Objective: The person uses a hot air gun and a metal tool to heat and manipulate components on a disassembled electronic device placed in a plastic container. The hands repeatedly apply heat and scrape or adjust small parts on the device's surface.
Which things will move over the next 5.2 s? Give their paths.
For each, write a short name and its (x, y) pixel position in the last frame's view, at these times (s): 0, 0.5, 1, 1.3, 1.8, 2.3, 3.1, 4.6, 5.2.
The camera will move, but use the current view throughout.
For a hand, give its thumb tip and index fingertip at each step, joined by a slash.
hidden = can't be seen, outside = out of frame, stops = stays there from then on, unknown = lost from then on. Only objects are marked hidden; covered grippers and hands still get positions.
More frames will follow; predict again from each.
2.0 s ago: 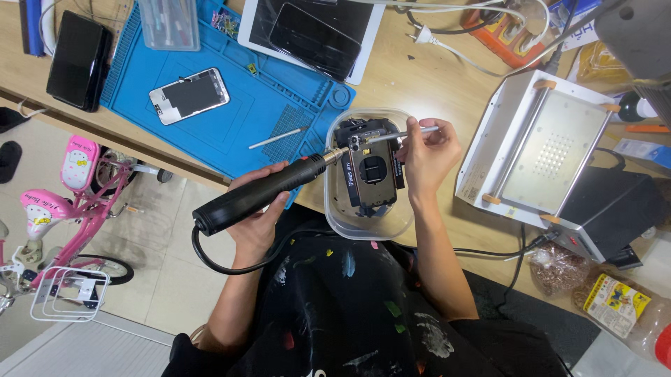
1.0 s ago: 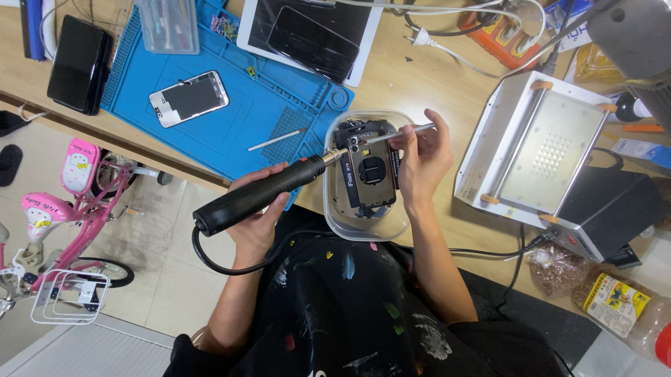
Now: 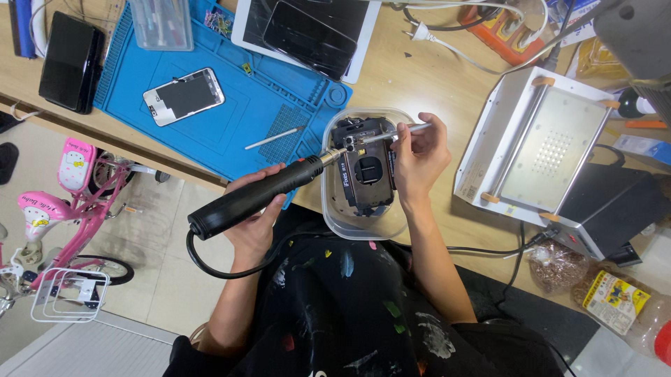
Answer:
right hand: (402, 124)/(419, 115) (405, 130)/(421, 116) (407, 129)/(426, 109) (409, 130)/(429, 110) (410, 129)/(429, 110) (410, 129)/(431, 110) (405, 131)/(420, 123) (399, 131)/(414, 117) (397, 134)/(402, 128)

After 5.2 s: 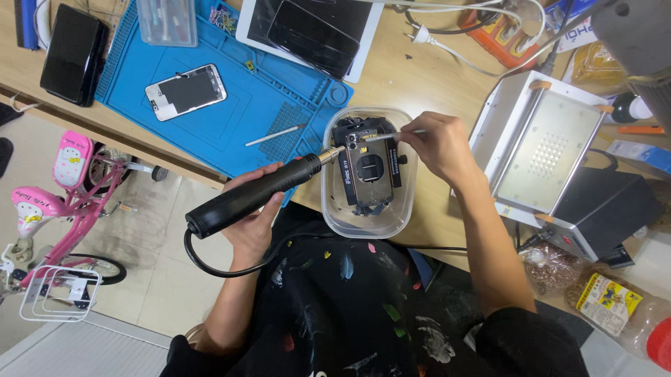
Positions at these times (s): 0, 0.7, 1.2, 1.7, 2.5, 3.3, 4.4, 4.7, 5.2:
black hot air gun: (256, 194) (253, 201) (251, 204) stops
thin silver metal scraper tool: (392, 135) (384, 131) (379, 133) (375, 130) (378, 132) (378, 132) (376, 133) (379, 138) (378, 132)
left hand: (284, 193)/(261, 172) (281, 197)/(255, 180) (278, 197)/(251, 183) stops
right hand: (399, 136)/(404, 130) (391, 138)/(388, 131) (387, 134)/(384, 131) (382, 132)/(380, 128) (381, 130)/(386, 128) (390, 137)/(383, 130) (385, 140)/(380, 130) (392, 145)/(379, 135) (391, 138)/(379, 131)

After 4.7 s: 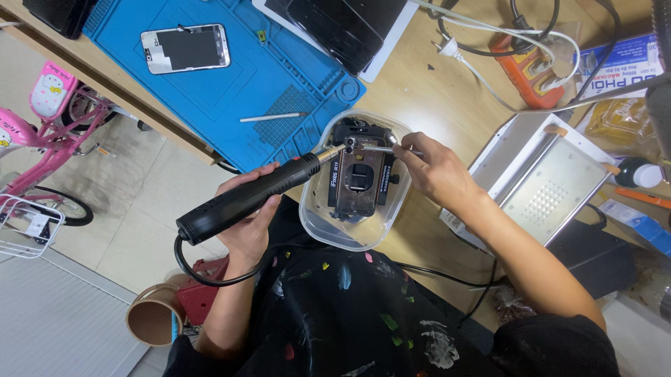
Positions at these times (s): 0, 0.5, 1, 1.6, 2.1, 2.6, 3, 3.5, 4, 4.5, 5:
black hot air gun: (251, 197) (251, 198) (251, 201) (255, 201) (255, 201) (254, 200) (255, 196) (258, 194) (257, 188) (287, 193) (280, 191)
thin silver metal scraper tool: (394, 151) (395, 145) (395, 148) (394, 150) (395, 154) (402, 145) (400, 146) (399, 144) (407, 149) (416, 166) (415, 164)
left hand: (279, 194)/(255, 174) (279, 195)/(254, 176) (279, 198)/(254, 180) (281, 198)/(258, 179) (282, 198)/(259, 179) (282, 196)/(259, 178) (283, 194)/(261, 175) (285, 193)/(261, 173) (285, 188)/(263, 168) (312, 198)/(297, 175) (306, 193)/(288, 171)
right hand: (406, 161)/(396, 148) (406, 153)/(397, 144) (401, 150)/(400, 145) (398, 156)/(396, 150) (398, 160)/(398, 157) (406, 151)/(406, 146) (403, 151)/(403, 146) (404, 151)/(402, 146) (414, 154)/(407, 147) (420, 173)/(417, 165) (426, 175)/(414, 161)

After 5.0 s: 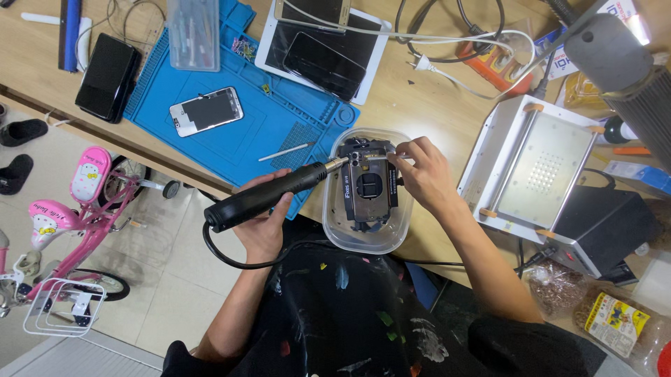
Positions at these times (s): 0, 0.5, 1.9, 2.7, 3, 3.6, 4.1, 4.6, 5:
right hand: (405, 166)/(389, 154) (400, 162)/(386, 153) (390, 168)/(382, 164) (395, 165)/(385, 160) (397, 164)/(386, 158) (388, 166)/(385, 163) (386, 161)/(385, 154) (390, 169)/(386, 161) (392, 166)/(387, 161)

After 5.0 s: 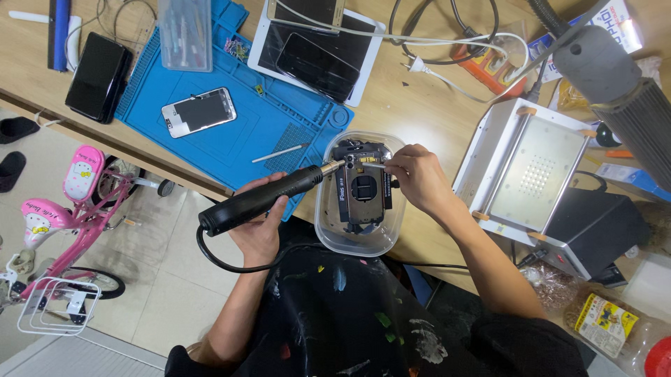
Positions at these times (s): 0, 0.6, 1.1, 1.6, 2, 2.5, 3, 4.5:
right hand: (391, 169)/(386, 165) (393, 170)/(384, 166) (391, 168)/(387, 165) (393, 171)/(386, 166) (394, 172)/(387, 167) (392, 162)/(384, 158) (390, 164)/(382, 158) (392, 184)/(383, 172)

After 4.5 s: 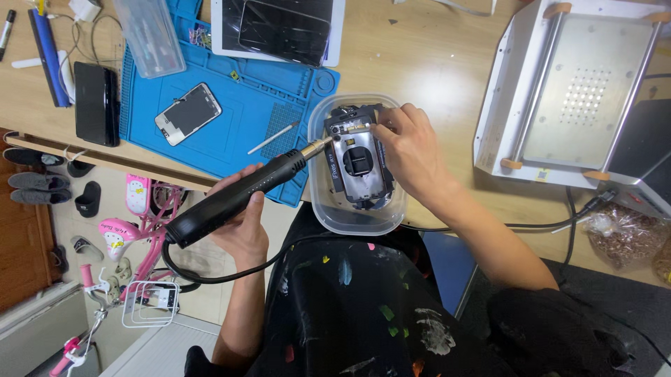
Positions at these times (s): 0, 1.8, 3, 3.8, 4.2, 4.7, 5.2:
right hand: (389, 140)/(374, 128) (387, 131)/(372, 120) (384, 125)/(368, 118) (382, 127)/(375, 127) (382, 129)/(375, 128) (385, 126)/(371, 125) (387, 127)/(371, 124)

